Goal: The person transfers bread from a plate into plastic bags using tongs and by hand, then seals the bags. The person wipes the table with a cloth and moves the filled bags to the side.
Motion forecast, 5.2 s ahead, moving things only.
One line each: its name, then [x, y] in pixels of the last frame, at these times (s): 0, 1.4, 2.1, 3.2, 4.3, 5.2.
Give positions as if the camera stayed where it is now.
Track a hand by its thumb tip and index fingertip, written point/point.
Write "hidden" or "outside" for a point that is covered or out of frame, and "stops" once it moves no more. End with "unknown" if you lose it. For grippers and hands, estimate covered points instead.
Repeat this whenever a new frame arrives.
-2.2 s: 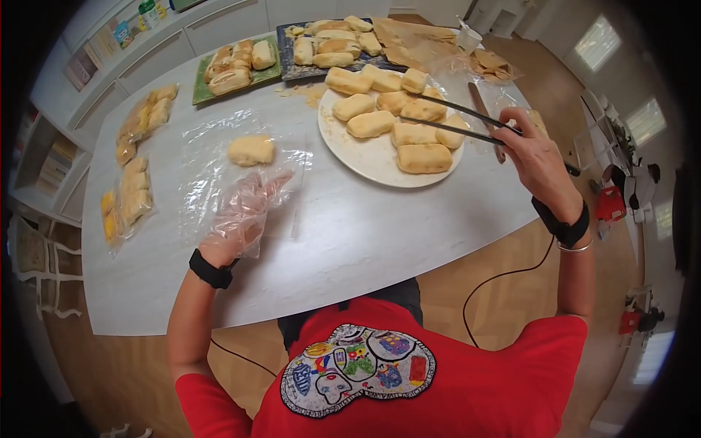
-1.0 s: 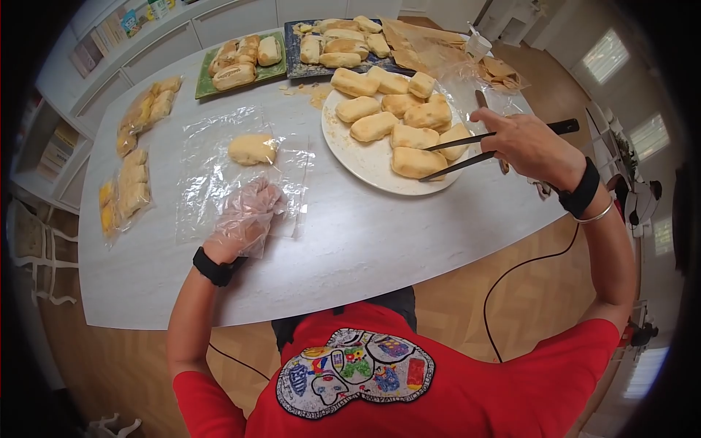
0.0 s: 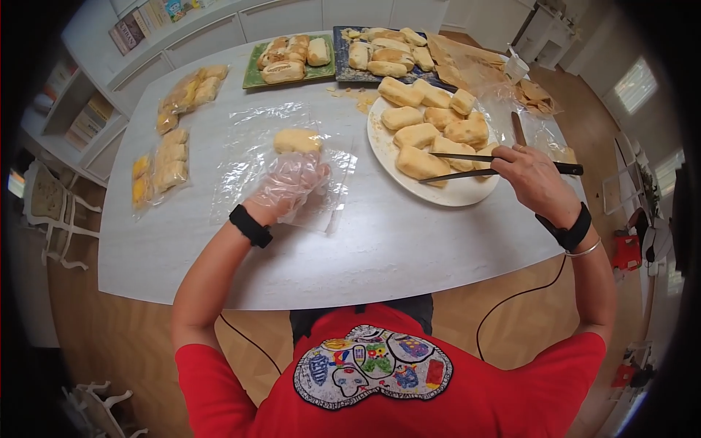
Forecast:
black tongs: [502, 168] [400, 143] [419, 168] [453, 155] [385, 154] [371, 174]
clear plastic bag: [289, 175] [281, 178] [284, 175] [288, 178] [279, 170] [282, 155]
pale bread roll: [297, 141] [297, 141] [297, 141] [288, 144] [297, 132] [286, 124]
golden bread roll: [423, 166] [322, 164] [306, 171] [281, 172] [281, 155] [284, 149]
left hand: [304, 180]/[325, 168] [314, 165]/[319, 156] [288, 161]/[283, 138] [263, 200]/[261, 185] [260, 172]/[261, 149] [272, 197]/[279, 186]
right hand: [514, 173]/[504, 172] [393, 157]/[388, 156] [434, 173]/[424, 170] [469, 168]/[465, 158] [399, 163]/[395, 155] [382, 183]/[376, 175]

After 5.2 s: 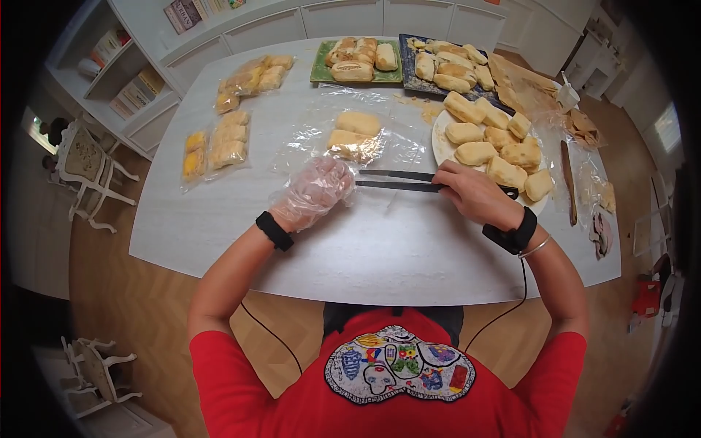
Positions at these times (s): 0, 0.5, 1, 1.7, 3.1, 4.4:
black tongs: [436, 183] [432, 178] [441, 175] [601, 201] [594, 216] [580, 217]
plump pale bread roll: [538, 185] [538, 185] [538, 185] [538, 185] [530, 196] [525, 193]
left hand: [337, 191]/[346, 181] [336, 185]/[343, 177] [342, 189]/[343, 167] [344, 184]/[345, 171] [347, 176]/[347, 175] [347, 184]/[349, 175]
right hand: [445, 192]/[440, 185] [439, 187]/[435, 180] [447, 185]/[444, 176] [609, 216]/[605, 211] [600, 225]/[598, 223] [585, 226]/[585, 223]

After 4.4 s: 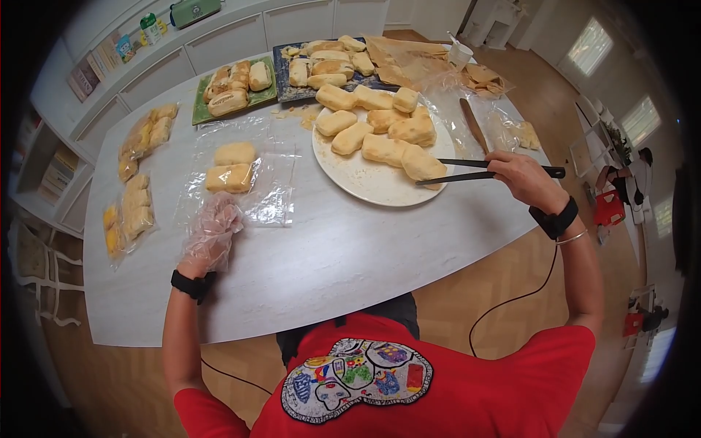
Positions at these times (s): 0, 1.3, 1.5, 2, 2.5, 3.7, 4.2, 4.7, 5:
black tongs: [491, 170] [312, 144] [307, 146] [295, 159] [332, 175] [319, 176] [441, 144] [467, 164] [426, 137]
plump pale bread roll: [423, 165] [263, 197] [260, 200] [239, 203] [248, 199] [226, 201] [209, 204] stops
left hand: [238, 220]/[238, 210] [224, 175]/[219, 157] [223, 190]/[218, 174] [233, 197]/[218, 176] [222, 178]/[221, 173] [237, 205]/[243, 175] [261, 233]/[259, 193] [249, 224]/[253, 191] [253, 225]/[251, 190]
right hand: [500, 177]/[499, 173] [312, 152]/[318, 154] [306, 152]/[311, 156] [307, 163]/[304, 160] [346, 177]/[342, 174] [325, 180]/[320, 177] [463, 160]/[455, 142] [480, 179]/[476, 160] [440, 159]/[442, 141]

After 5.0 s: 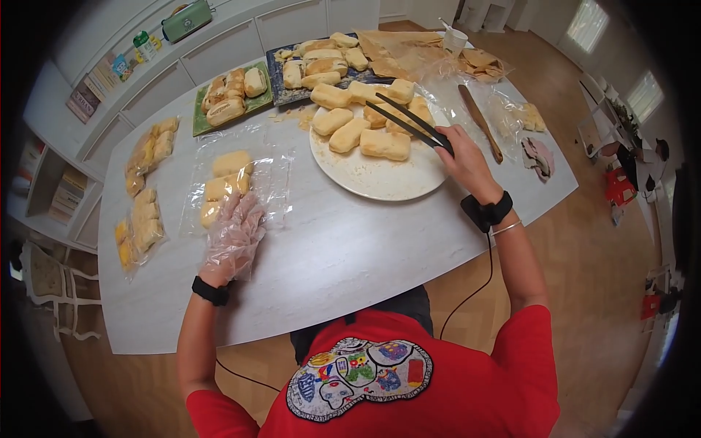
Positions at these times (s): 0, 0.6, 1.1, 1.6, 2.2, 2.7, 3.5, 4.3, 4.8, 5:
black tongs: [422, 128] [420, 145] [504, 111] [471, 118] [469, 131] stops
clear plastic bag: [234, 189] [236, 189] [239, 187] [239, 186] [215, 202] [219, 230] [217, 226] [221, 222] [201, 211] [201, 207]
pale bread roll: [231, 163] [231, 163] [231, 163] [231, 163] [232, 171] [244, 194] [245, 196] [248, 195] [234, 190] [234, 187]
golden bread roll: [225, 187] [225, 187] [225, 187] [225, 187] [226, 192] [228, 210] [227, 209] [229, 211] [217, 202] [217, 199]
plump pale bread roll: [215, 212] [215, 212] [215, 212] [215, 212] [212, 214] [205, 226] [202, 226] [205, 227] [193, 218] [192, 214]
left hand: [257, 230]/[252, 196] [254, 230]/[257, 200] [257, 232]/[262, 213] [256, 229]/[252, 199] [227, 243]/[227, 231] [218, 274]/[216, 243] [215, 273]/[219, 256] [212, 270]/[216, 261] [182, 230]/[183, 232] [178, 222]/[179, 225]
right hand: [439, 149]/[439, 130] [432, 160]/[434, 140] [509, 124]/[514, 113] [472, 129]/[482, 125] [354, 135]/[334, 127] [306, 200]/[266, 197] [273, 213]/[258, 212] [276, 202]/[271, 204] [255, 165]/[254, 176] [255, 164]/[253, 176]

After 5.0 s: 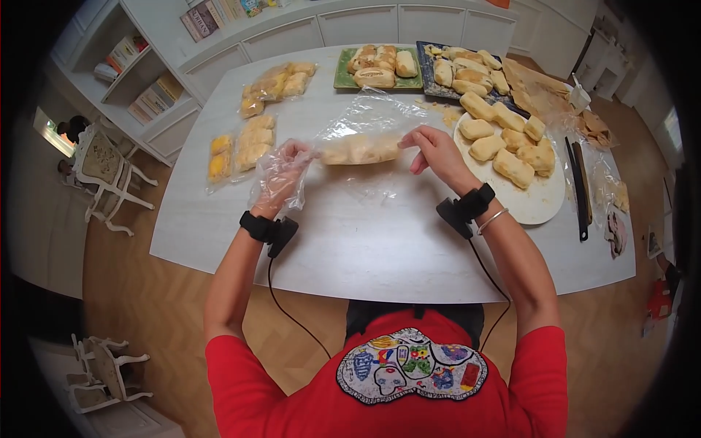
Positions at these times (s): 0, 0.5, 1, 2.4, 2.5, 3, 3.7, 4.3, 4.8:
black tongs: [577, 187] [577, 187] [577, 187] [577, 187] [577, 187] [577, 187] [577, 187] [583, 178] [575, 134]
clear plastic bag: [359, 149] [368, 162] [368, 157] [207, 153] [210, 147] [229, 150] stops
pale bread roll: [384, 147] [395, 157] [397, 153] [205, 133] [210, 126] [234, 130] stops
golden bread roll: [360, 150] [368, 162] [368, 152] [207, 147] [212, 140] [232, 144] stops
plump pale bread roll: [334, 152] [341, 166] [341, 153] [208, 166] [211, 159] [228, 165] stops
clear plastic bag: [370, 120] [370, 120] [370, 120] [370, 120] [370, 120] [370, 120] [370, 120] [375, 146] [362, 151]
left hand: [313, 154]/[312, 157] [325, 190]/[320, 193] [366, 192]/[378, 175] [192, 141]/[196, 145] [195, 134]/[199, 137] [209, 148]/[201, 151] [357, 165]/[359, 143] [386, 165]/[372, 152] [398, 153]/[381, 141]
right hand: [415, 136]/[406, 145] [421, 164]/[414, 175] [415, 160]/[409, 168] [438, 164]/[425, 164] [436, 165]/[424, 166] [439, 167]/[427, 168] [596, 189]/[593, 187] [581, 177]/[587, 176] [580, 155]/[585, 140]

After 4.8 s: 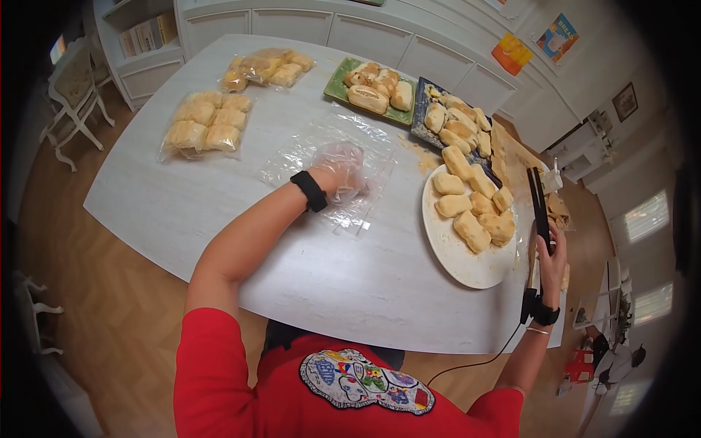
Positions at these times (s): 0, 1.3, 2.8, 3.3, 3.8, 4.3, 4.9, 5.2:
black tongs: [542, 219] [534, 213] [500, 198] [515, 204] [469, 200] [426, 182] [452, 207] [432, 190]
oblong bread roll: [456, 162] [456, 162] [456, 163] [467, 167] [396, 181] [357, 153] [362, 155] [341, 144]
left hand: [368, 186]/[354, 167] [352, 176]/[347, 178] [352, 171]/[347, 173] [352, 172]/[348, 174] [357, 172]/[352, 173] [364, 176]/[366, 172] [361, 181]/[363, 178] [362, 186]/[367, 182]
right hand: [541, 239]/[549, 226] [537, 228]/[537, 218] [498, 202]/[498, 199] [516, 206]/[518, 203] [463, 204]/[459, 201] [416, 186]/[410, 181] [445, 213]/[447, 210] [418, 191]/[420, 188]

